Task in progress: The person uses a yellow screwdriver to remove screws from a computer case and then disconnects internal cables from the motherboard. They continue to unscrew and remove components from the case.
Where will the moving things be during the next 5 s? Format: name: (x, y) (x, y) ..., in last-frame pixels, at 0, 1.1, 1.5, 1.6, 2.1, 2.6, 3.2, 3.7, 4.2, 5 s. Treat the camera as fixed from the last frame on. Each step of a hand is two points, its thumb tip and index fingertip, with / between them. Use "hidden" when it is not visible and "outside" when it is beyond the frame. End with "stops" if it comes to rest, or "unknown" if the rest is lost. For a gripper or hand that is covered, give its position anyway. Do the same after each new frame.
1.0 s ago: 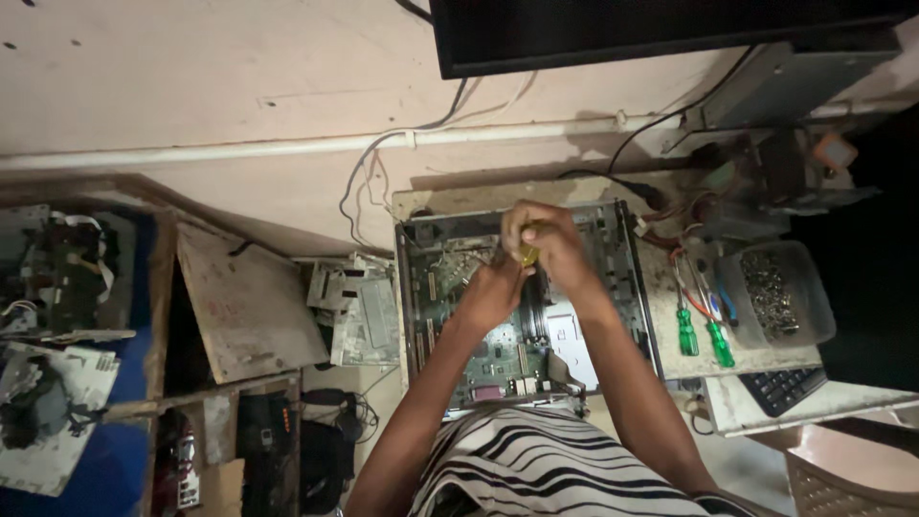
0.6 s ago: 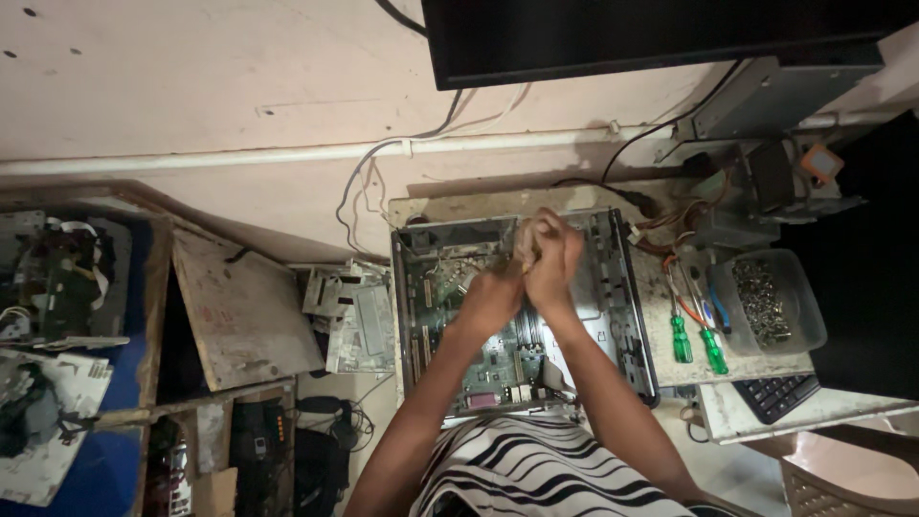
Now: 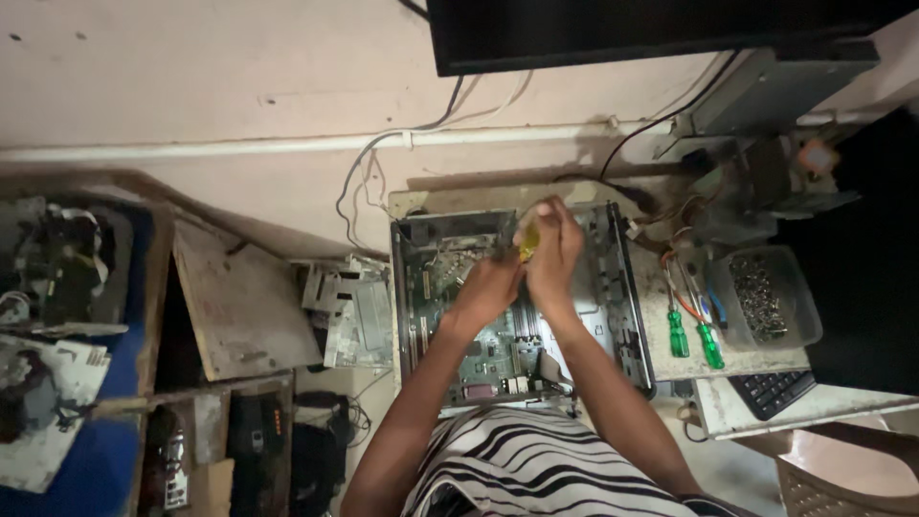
yellow-handled screwdriver: (527, 246) (525, 255) (529, 247) (527, 251) (524, 247) (519, 253) (517, 261) (510, 254) (522, 258) (517, 250)
right hand: (547, 212)/(528, 226) (532, 221)/(530, 244) (534, 223)/(524, 230) (535, 216)/(528, 230) (529, 231)/(541, 243) (517, 234)/(525, 254) (527, 231)/(515, 240) (512, 226)/(508, 240) (514, 230)/(524, 251) (507, 222)/(509, 239)

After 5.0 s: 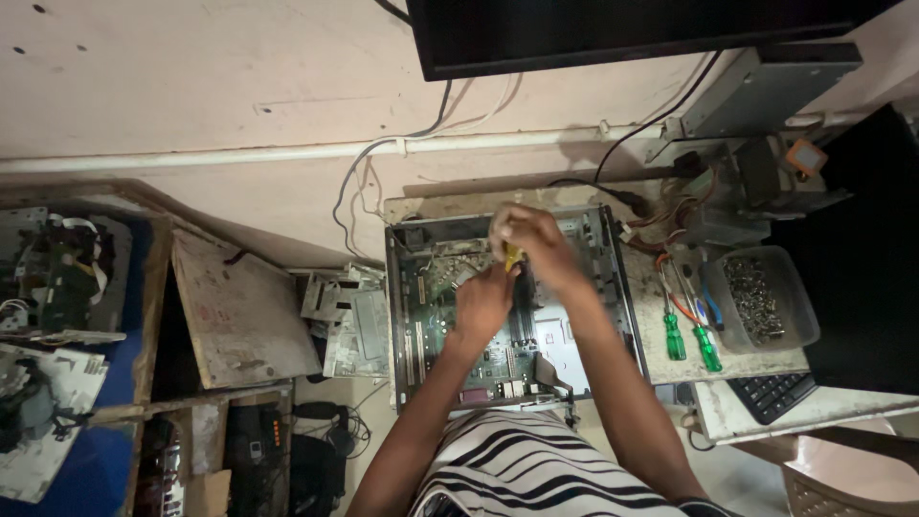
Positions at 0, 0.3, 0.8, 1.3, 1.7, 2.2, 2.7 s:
right hand: (501, 227)/(504, 244) (513, 230)/(510, 250) (499, 224)/(493, 237) (508, 234)/(515, 256) (524, 229)/(515, 232) (501, 234)/(502, 248) (511, 230)/(514, 252)

